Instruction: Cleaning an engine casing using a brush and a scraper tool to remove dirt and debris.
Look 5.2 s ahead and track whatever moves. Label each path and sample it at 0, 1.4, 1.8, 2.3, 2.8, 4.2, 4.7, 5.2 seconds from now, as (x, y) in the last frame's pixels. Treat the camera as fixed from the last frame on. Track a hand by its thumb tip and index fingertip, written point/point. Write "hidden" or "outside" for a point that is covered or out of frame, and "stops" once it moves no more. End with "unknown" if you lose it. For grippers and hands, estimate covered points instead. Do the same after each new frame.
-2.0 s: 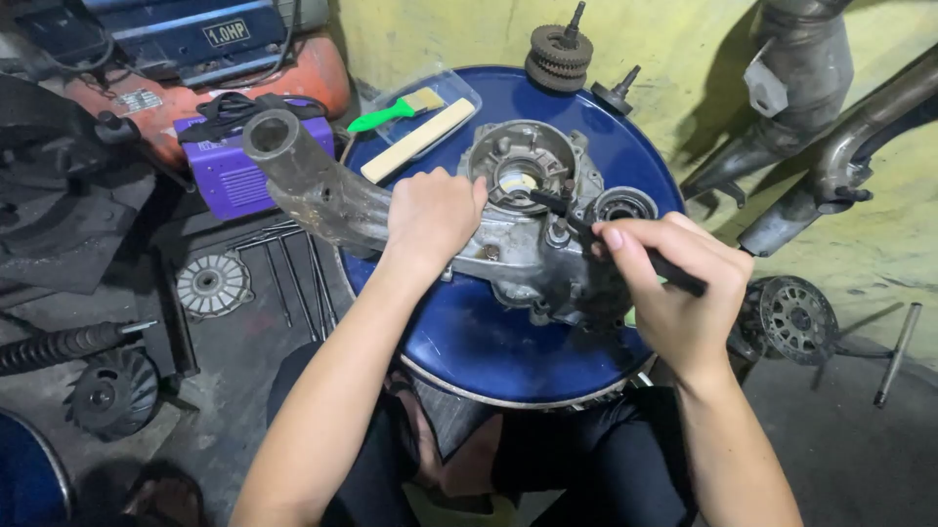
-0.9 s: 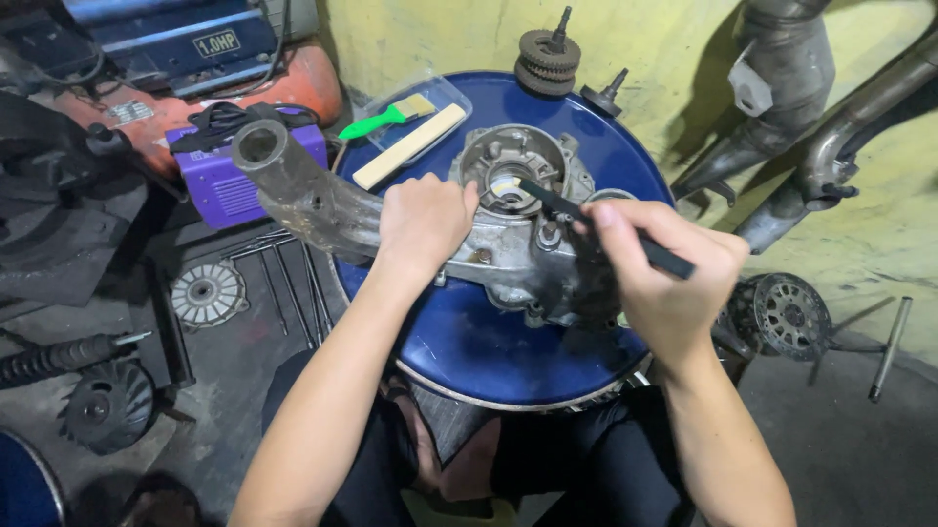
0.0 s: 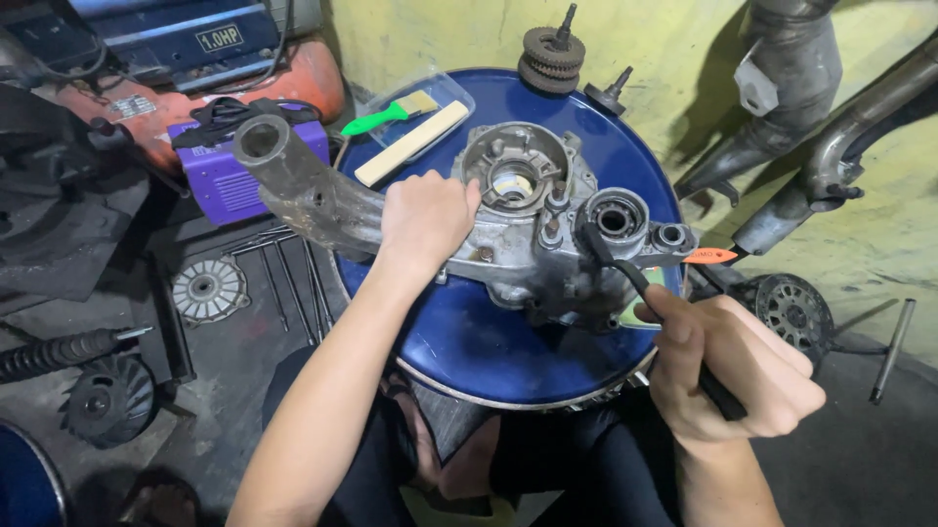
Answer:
black wire brush: (651, 300) (623, 228) (633, 254) (623, 290) (626, 292) (638, 292) (604, 261) (604, 246)
right hand: (679, 305)/(644, 323) (636, 180)/(611, 202) (660, 222)/(627, 231) (654, 287)/(629, 290) (659, 289)/(631, 315) (682, 277)/(643, 313) (632, 245)/(604, 280) (621, 238)/(600, 254)

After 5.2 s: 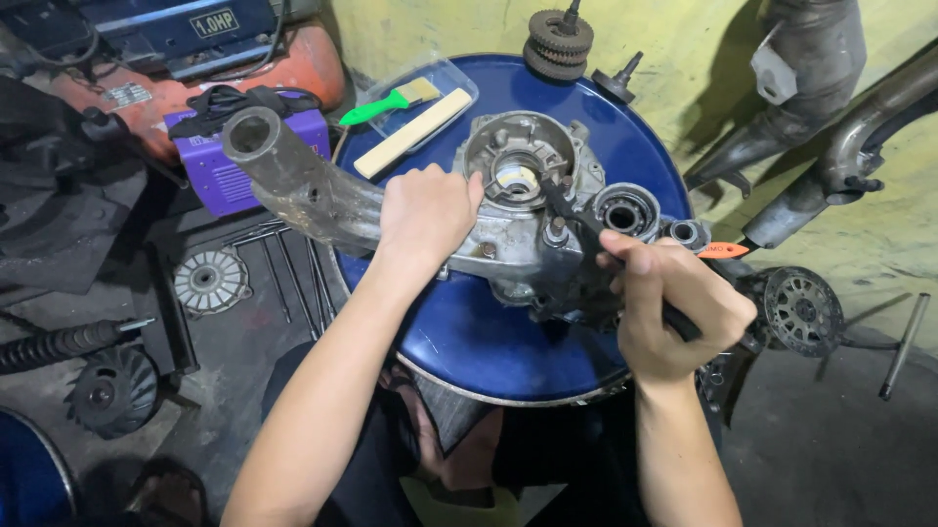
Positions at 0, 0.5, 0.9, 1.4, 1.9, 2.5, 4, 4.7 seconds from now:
black wire brush: (613, 249) (636, 289) (646, 287) (604, 251) (636, 282) (674, 311) (638, 275) (650, 275)
right hand: (631, 242)/(608, 257) (669, 276)/(632, 291) (686, 278)/(634, 296) (624, 248)/(606, 239) (667, 267)/(630, 305) (703, 295)/(681, 298) (653, 246)/(636, 256) (671, 246)/(645, 250)

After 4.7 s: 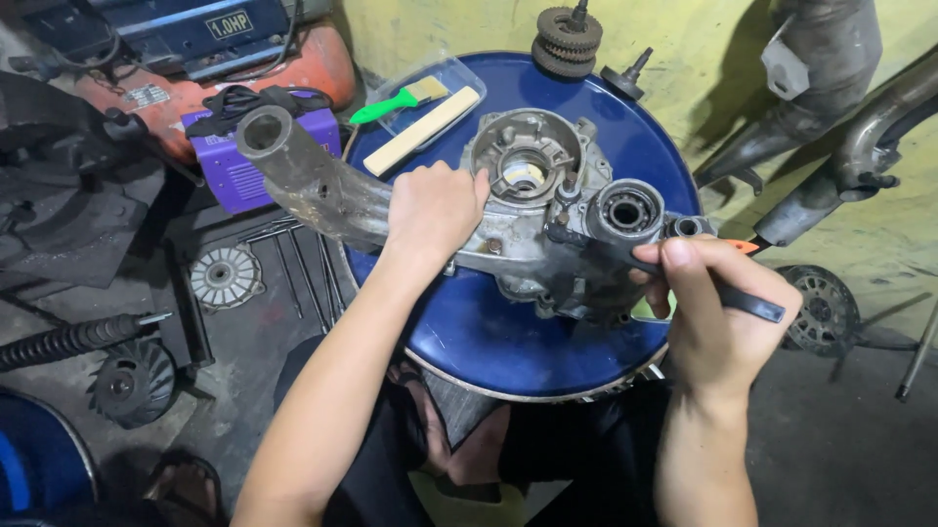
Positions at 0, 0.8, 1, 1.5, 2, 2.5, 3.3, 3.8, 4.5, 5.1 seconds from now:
black wire brush: (654, 269) (587, 286) (557, 285) (565, 319) (561, 304) (551, 278) (647, 323) (618, 272) (616, 257) (658, 320)
right hand: (674, 240)/(650, 245) (577, 278)/(572, 275) (531, 281)/(537, 267) (542, 323)/(550, 304) (533, 304)/(545, 285) (518, 275)/(526, 258) (688, 333)/(643, 311) (651, 270)/(606, 246) (640, 251)/(604, 239) (700, 294)/(642, 290)

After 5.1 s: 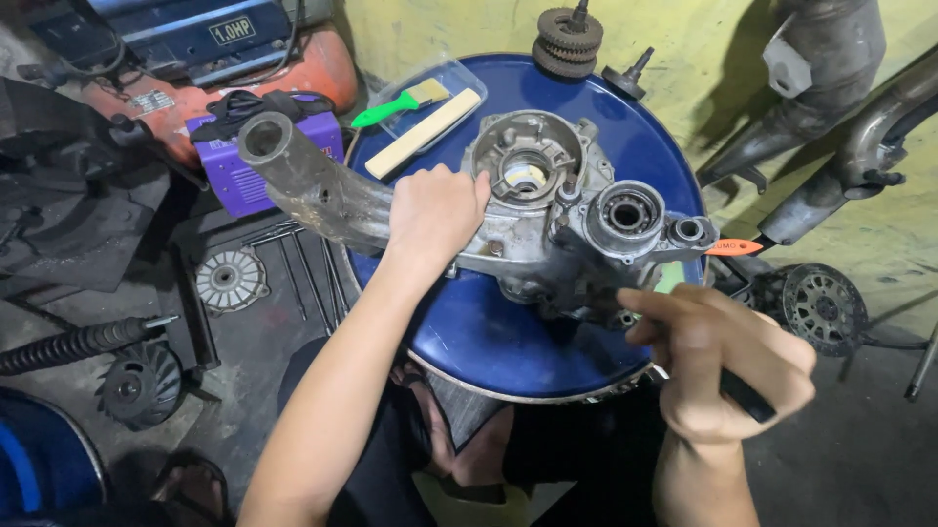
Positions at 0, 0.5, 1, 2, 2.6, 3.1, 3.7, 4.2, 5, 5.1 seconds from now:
black wire brush: (657, 322) (606, 308) (538, 275) (614, 314) (629, 309) (591, 318) (600, 281) (606, 278) (624, 338) (601, 326)
right hand: (698, 296)/(641, 291) (610, 298)/(580, 289) (510, 276)/(511, 256) (611, 295)/(588, 311) (608, 322)/(622, 287) (572, 322)/(591, 288) (583, 296)/(591, 258) (590, 292)/(597, 261) (602, 336)/(607, 309) (584, 334)/(593, 304)

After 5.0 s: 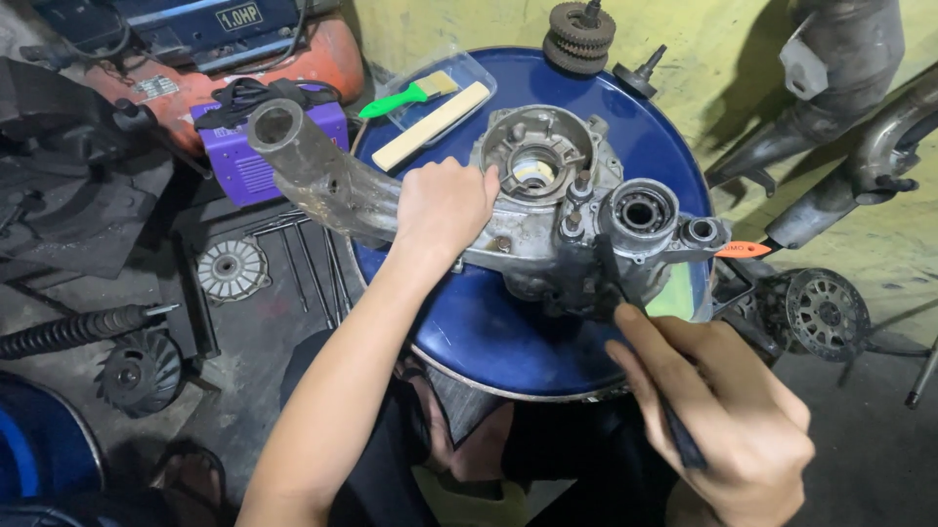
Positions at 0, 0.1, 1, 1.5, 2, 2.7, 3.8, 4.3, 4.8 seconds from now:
black wire brush: (640, 337) (618, 325) (584, 286) (579, 312) (570, 326) (567, 304) (579, 295) (597, 335) (616, 282)
left hand: (495, 170)/(465, 199) (496, 169)/(465, 199) (496, 169)/(465, 195) (495, 170)/(464, 196) (495, 171)/(464, 196) (496, 170)/(465, 195) (496, 170)/(465, 196) (509, 184)/(468, 206) (510, 279)/(462, 220)
right hand: (618, 334)/(624, 308) (599, 333)/(609, 302) (557, 291)/(580, 259) (553, 321)/(576, 281) (550, 331)/(571, 289) (546, 311)/(568, 274) (565, 303)/(581, 265) (592, 332)/(589, 296) (609, 279)/(609, 255)

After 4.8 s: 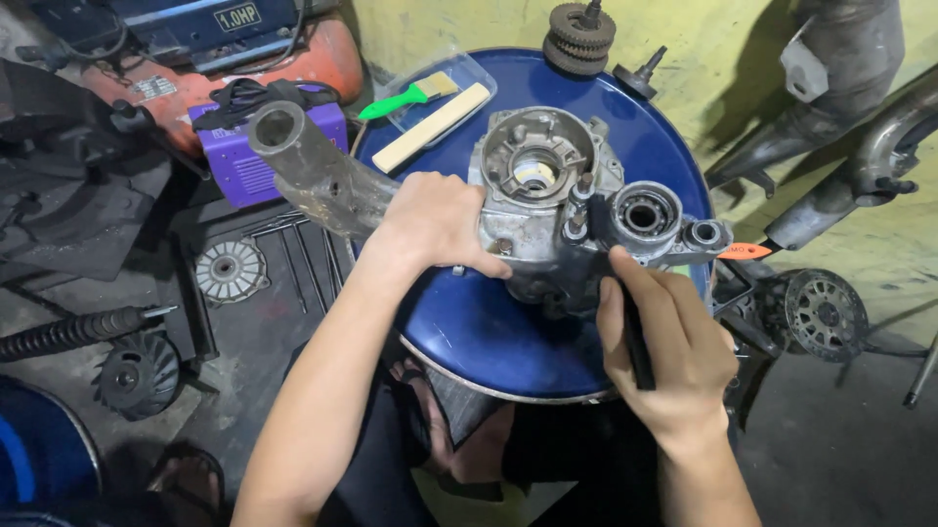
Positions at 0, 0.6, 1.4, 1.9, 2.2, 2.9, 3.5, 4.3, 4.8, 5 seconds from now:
black wire brush: (621, 285) (637, 336) (619, 281) (662, 348) (654, 331) (599, 305) (569, 286) (617, 342) (604, 307) (590, 295)
right hand: (614, 283)/(614, 259) (638, 318)/(620, 309) (613, 272)/(597, 261) (662, 319)/(640, 308) (647, 312)/(633, 312) (587, 305)/(568, 304) (556, 285)/(542, 276) (609, 336)/(592, 328) (594, 304)/(581, 291) (579, 291)/(560, 284)

